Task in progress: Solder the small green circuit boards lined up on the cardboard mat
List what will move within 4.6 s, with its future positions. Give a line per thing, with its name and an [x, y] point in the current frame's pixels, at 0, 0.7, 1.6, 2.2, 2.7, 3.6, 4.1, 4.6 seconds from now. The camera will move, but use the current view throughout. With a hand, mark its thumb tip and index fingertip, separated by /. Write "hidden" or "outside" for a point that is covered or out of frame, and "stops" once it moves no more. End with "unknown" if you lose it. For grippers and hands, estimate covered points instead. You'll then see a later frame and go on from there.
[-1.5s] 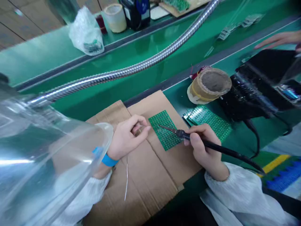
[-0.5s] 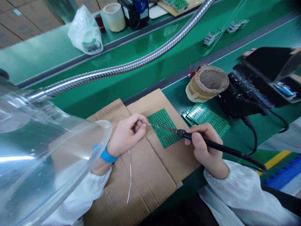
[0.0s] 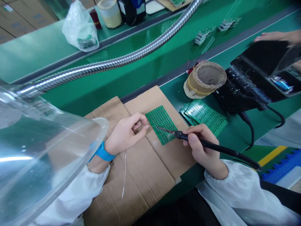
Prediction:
black soldering iron: [205, 143] [206, 144] [207, 150] [216, 154] [210, 157] [221, 164] [219, 163] [220, 158]
thin silver solder wire: [126, 157] [128, 157] [123, 159] [128, 160] [125, 162] [128, 167] [128, 166] [126, 164]
left hand: [145, 126]/[145, 126] [146, 127]/[147, 129] [148, 131]/[147, 133] [148, 131]/[151, 133] [151, 136]/[148, 138] [153, 142]/[154, 145] [154, 142]/[153, 145] [151, 135]/[150, 137]
right hand: [186, 134]/[184, 134] [190, 135]/[187, 135] [188, 140]/[186, 139] [200, 143]/[196, 143] [191, 146]/[189, 146] [203, 151]/[198, 152] [201, 150]/[196, 150] [215, 154]/[205, 144]

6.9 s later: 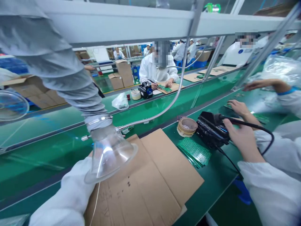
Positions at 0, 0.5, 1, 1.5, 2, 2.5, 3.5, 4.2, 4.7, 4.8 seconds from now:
thin silver solder wire: hidden hidden [80, 201] hidden hidden hidden hidden hidden outside outside
small green board with display: hidden hidden hidden hidden hidden hidden [90, 200] [89, 199] [90, 207] [90, 210]
small green board with display: hidden hidden hidden [115, 220] [117, 178] [119, 178] [118, 178] [117, 172] [116, 181] [116, 181]
right hand: [226, 119]/[229, 125] [143, 129]/[142, 121] [142, 124]/[144, 127] [134, 174]/[136, 172] [127, 189]/[130, 174] [131, 178]/[131, 171] [133, 174]/[130, 166] [141, 161]/[140, 159] [136, 178]/[133, 165] [137, 180]/[135, 170]

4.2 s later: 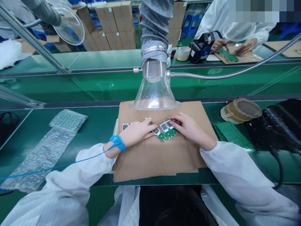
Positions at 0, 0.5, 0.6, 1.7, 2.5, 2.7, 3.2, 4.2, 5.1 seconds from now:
thin silver solder wire: hidden [108, 150] [110, 152] [156, 136] [158, 144] [159, 146] [127, 119] [106, 159] [107, 153]
small green board with display: [148, 121] [146, 128] stops
small green board with display: [159, 134] [159, 131] [159, 131] [155, 142] [160, 138] [160, 138] [163, 123] [148, 129] [155, 129]
small green board with display: [166, 131] [166, 130] [166, 130] [166, 129] [165, 126] [165, 126] [165, 126] [154, 129] [161, 128]
small green board with display: [173, 128] [173, 130] [173, 130] [174, 132] [172, 126] [172, 126] [172, 126] hidden [166, 130]
left hand: [154, 133]/[156, 127] [131, 121]/[130, 116] [134, 124]/[133, 120] [156, 136]/[156, 139] [157, 140]/[156, 144] [158, 141]/[155, 146] [130, 121]/[130, 120] [139, 130]/[138, 120] [136, 129]/[136, 121]
right hand: [171, 122]/[169, 120] [163, 132]/[162, 122] [164, 134]/[163, 126] [169, 128]/[165, 127] [163, 138]/[158, 137] [163, 138]/[159, 139] [171, 126]/[168, 126] [149, 129]/[148, 121] [154, 125]/[157, 122]

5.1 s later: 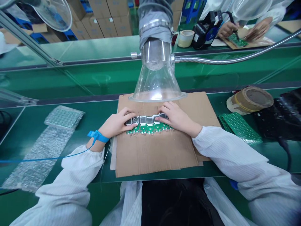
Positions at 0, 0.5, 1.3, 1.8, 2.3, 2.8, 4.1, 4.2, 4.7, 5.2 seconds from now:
black soldering iron: hidden hidden outside [287, 126] [243, 137] [213, 147] [210, 148] [207, 148] [206, 148] [202, 148]
thin silver solder wire: [108, 149] [110, 149] [168, 153] [151, 139] [137, 128] [141, 123] [144, 124] [144, 124] [142, 124] [139, 124]
small green board with display: [129, 125] [129, 126] [136, 120] stops
small green board with display: [136, 125] [135, 125] [143, 123] stops
small green board with display: [143, 124] [142, 125] [150, 124] stops
small green board with display: [157, 124] [157, 124] [163, 120] stops
small green board with display: [164, 122] [163, 123] [170, 119] stops
left hand: [137, 124]/[137, 116] [142, 123]/[141, 116] [149, 145]/[148, 153] unknown
right hand: [156, 119]/[159, 115] [151, 124]/[152, 116] [198, 162]/[205, 173] unknown

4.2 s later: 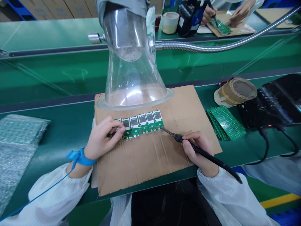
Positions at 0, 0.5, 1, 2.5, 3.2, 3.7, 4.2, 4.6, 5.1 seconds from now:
black soldering iron: [198, 149] [197, 150] [192, 150] [186, 153] [180, 153] [179, 154] [176, 155] [176, 156] [168, 158]
thin silver solder wire: [128, 128] [125, 129] [122, 129] [125, 129] [122, 129] [124, 131] [122, 130] [123, 132] [119, 130]
left hand: [122, 127]/[123, 130] [119, 128]/[119, 130] [117, 128]/[118, 129] [121, 129]/[121, 131] [118, 128]/[118, 131] [120, 130]/[120, 132] [119, 129]/[118, 131] [119, 130]/[118, 133] [116, 130]/[116, 133]
right hand: [181, 139]/[185, 140] [180, 139]/[184, 141] [176, 139]/[178, 140] [172, 141]/[174, 142] [167, 142]/[169, 142] [167, 143]/[168, 144] [164, 144]/[164, 144] [163, 144]/[165, 144] [157, 146]/[158, 146]

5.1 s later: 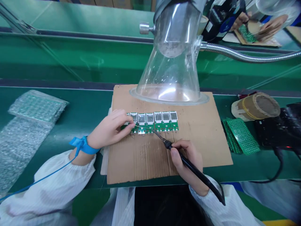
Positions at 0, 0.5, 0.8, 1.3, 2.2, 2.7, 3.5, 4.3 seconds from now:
black soldering iron: [185, 161] [184, 163] [183, 163] [180, 164] [174, 162] [170, 164] [167, 164] [162, 159]
thin silver solder wire: [136, 124] [138, 126] [137, 128] [137, 127] [130, 125] [132, 130] [131, 129] [124, 125]
left hand: [133, 124]/[132, 126] [134, 124]/[133, 127] [134, 126]/[134, 128] [134, 125]/[133, 127] [126, 124]/[127, 126] [129, 128]/[130, 130] [128, 127]/[129, 130] [121, 125]/[117, 125]
right hand: [171, 148]/[172, 147] [170, 148]/[171, 149] [170, 150]/[171, 150] [167, 149]/[168, 149] [161, 147]/[162, 147] [160, 150]/[160, 150] [156, 150]/[156, 150] [150, 146]/[151, 145]

